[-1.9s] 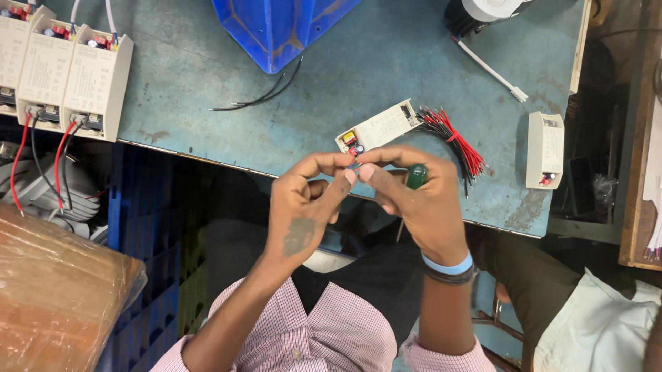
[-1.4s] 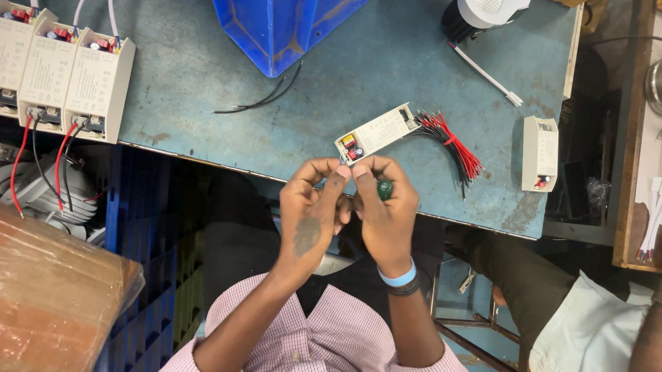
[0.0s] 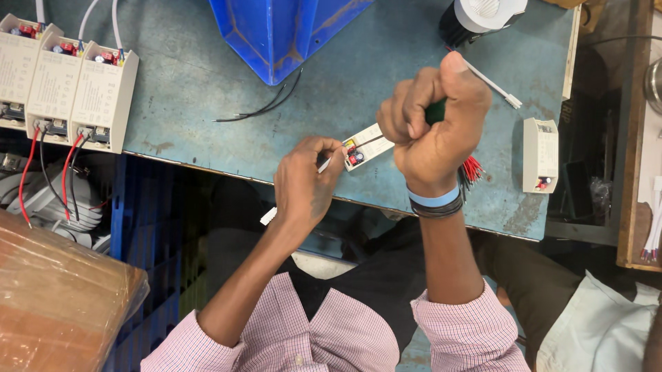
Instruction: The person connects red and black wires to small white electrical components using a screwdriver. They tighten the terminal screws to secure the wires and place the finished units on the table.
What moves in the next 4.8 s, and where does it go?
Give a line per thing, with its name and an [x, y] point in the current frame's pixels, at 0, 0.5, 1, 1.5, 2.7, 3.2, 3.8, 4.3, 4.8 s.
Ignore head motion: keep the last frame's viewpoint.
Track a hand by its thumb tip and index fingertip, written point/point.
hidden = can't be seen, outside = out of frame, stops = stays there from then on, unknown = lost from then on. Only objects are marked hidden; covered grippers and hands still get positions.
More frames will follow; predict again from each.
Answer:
green-handled screwdriver: [422, 117] [411, 124] [417, 155] [422, 129] [418, 126] [415, 125] [433, 136] [420, 125] [397, 125]
left hand: [343, 151]/[337, 148] [346, 153]/[340, 150] [342, 168]/[336, 162] [341, 158]/[335, 154] [340, 156]/[335, 152] [341, 157]/[336, 153] [347, 158]/[341, 154] stops
right hand: [467, 63]/[430, 133] [448, 76]/[420, 137] [455, 115]/[423, 163] [471, 75]/[430, 139] [460, 76]/[430, 139] [453, 78]/[423, 126] [479, 91]/[444, 146] [463, 75]/[429, 134] [427, 74]/[412, 122]

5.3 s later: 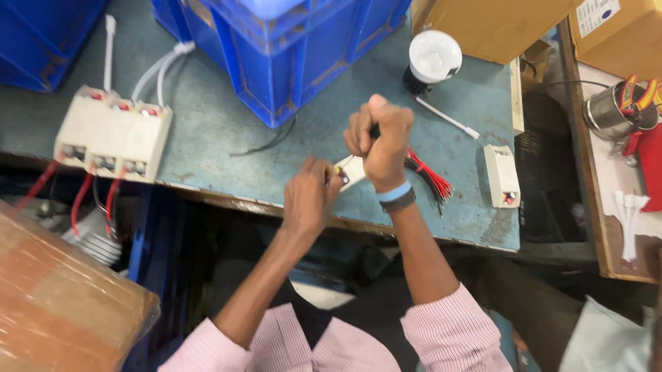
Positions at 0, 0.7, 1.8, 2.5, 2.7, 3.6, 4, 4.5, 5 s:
short white cable with connector: [318, 214] [338, 226] [336, 228] [321, 233] [322, 228] [335, 230] [320, 227] [314, 229] [289, 208]
green-handled screwdriver: [369, 139] [359, 144] [357, 152] [356, 150] [357, 150] [359, 147] stops
left hand: [336, 174]/[330, 175] [335, 179]/[322, 180] [332, 182]/[326, 180] [328, 176]/[321, 179] [330, 186]/[325, 179] [332, 178]/[325, 179] [331, 187]/[325, 176] [329, 193]/[322, 182] [327, 186]/[327, 176]
right hand: [381, 101]/[375, 141] [365, 108]/[362, 150] [360, 115]/[359, 158] [358, 114]/[358, 155] stops

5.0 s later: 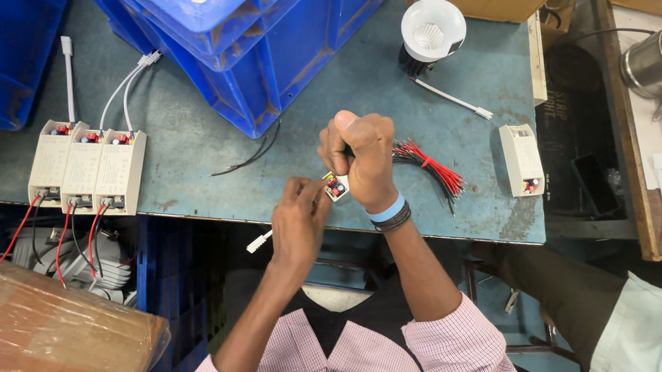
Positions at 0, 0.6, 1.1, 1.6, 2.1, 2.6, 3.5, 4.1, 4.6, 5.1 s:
white rectangular LED driver module: [341, 183] [341, 183] [340, 183] [347, 193] [345, 201] [328, 212] stops
short white cable with connector: [287, 222] [290, 219] [274, 229] [274, 221] [272, 231] [269, 229] [294, 216] hidden hidden [286, 252]
green-handled screwdriver: [346, 155] [356, 154] [385, 176] [382, 217] [387, 218] [365, 168] [329, 167] [341, 173] [338, 176] [330, 175]
left hand: [326, 193]/[324, 182] [326, 189]/[325, 179] [312, 197]/[308, 191] [318, 194]/[313, 192] [313, 202]/[309, 201] [313, 199]/[311, 190] [317, 202]/[315, 195] [314, 202]/[315, 197] [312, 201]/[303, 187] [311, 200]/[310, 196]
right hand: [347, 118]/[350, 164] [361, 115]/[364, 161] [358, 171]/[360, 160] [358, 209]/[351, 182] [362, 213]/[353, 185] [425, 107]/[392, 169] [339, 116]/[348, 168] [352, 127]/[358, 175] [346, 131]/[355, 181] [336, 133]/[349, 180]

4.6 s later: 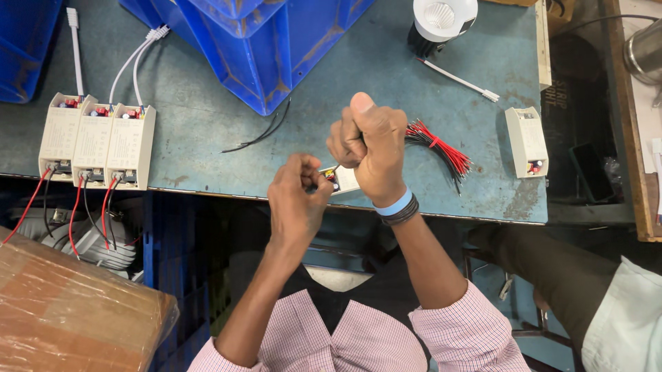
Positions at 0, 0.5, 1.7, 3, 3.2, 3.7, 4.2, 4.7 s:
short white cable with connector: hidden [297, 226] [289, 221] [304, 206] [308, 205] [317, 203] [314, 214] [311, 225]
green-handled screwdriver: [356, 146] [348, 145] [346, 150] [338, 150] stops
left hand: [322, 177]/[314, 163] [322, 176]/[321, 172] [322, 188]/[318, 176] [323, 190]/[319, 177] [326, 186]/[326, 175] [328, 182]/[325, 174] [323, 179]/[319, 179] [327, 180]/[314, 184]
right hand: [366, 99]/[371, 152] [356, 101]/[365, 151] [355, 107]/[366, 155] [342, 110]/[357, 158] [339, 111]/[355, 159] [341, 110]/[355, 157] [343, 110]/[358, 158] [335, 110]/[351, 160]

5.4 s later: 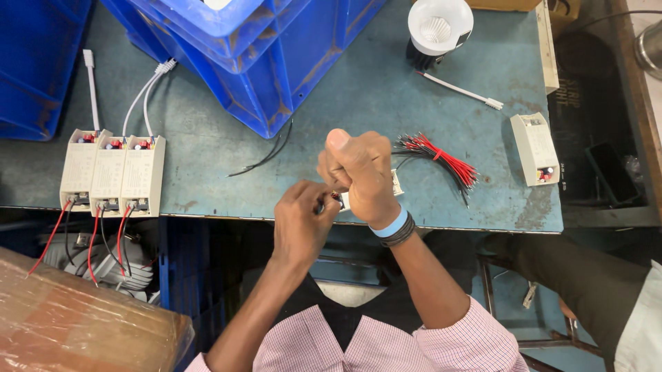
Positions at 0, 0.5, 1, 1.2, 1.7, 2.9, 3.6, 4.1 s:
short white cable with connector: hidden hidden [311, 243] [305, 238] [290, 227] [280, 216] [283, 211] [280, 210]
green-handled screwdriver: [343, 170] [348, 169] [342, 173] [342, 172] [343, 172] [342, 172] [360, 170] [360, 181]
left hand: [329, 197]/[328, 190] [331, 201]/[331, 193] [325, 201]/[325, 192] [324, 201]/[321, 194] [330, 194]/[320, 198] [323, 208]/[324, 193] stops
right hand: [340, 134]/[359, 181] [350, 135]/[366, 181] [345, 139]/[363, 182] [345, 139]/[364, 184] [345, 138]/[362, 183] [345, 139]/[363, 184] [363, 138]/[380, 180] [369, 142]/[372, 184]

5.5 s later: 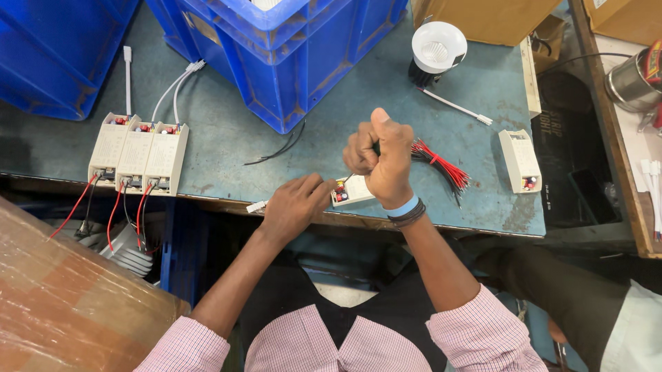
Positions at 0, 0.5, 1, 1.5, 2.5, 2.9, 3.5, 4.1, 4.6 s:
white rectangular LED driver module: [358, 189] [358, 189] [358, 189] [358, 189] [370, 186] [277, 157] [211, 146] [372, 206] [350, 180]
short white cable with connector: [288, 197] [287, 198] [289, 198] [280, 202] [284, 203] [247, 212] [193, 224] [320, 144] [362, 118]
green-handled screwdriver: [372, 153] [377, 151] [378, 151] hidden hidden hidden [436, 225] [434, 227] [375, 218]
left hand: [329, 196]/[332, 180] [330, 194]/[332, 183] [328, 198]/[332, 184] [320, 199]/[325, 188] [356, 204]/[346, 171] [290, 179]/[257, 159] [228, 148]/[183, 127] [359, 201]/[380, 187] [340, 173]/[359, 142]
right hand: [389, 112]/[382, 160] [393, 110]/[387, 159] [393, 113]/[387, 157] [394, 148]/[392, 197] outside unknown

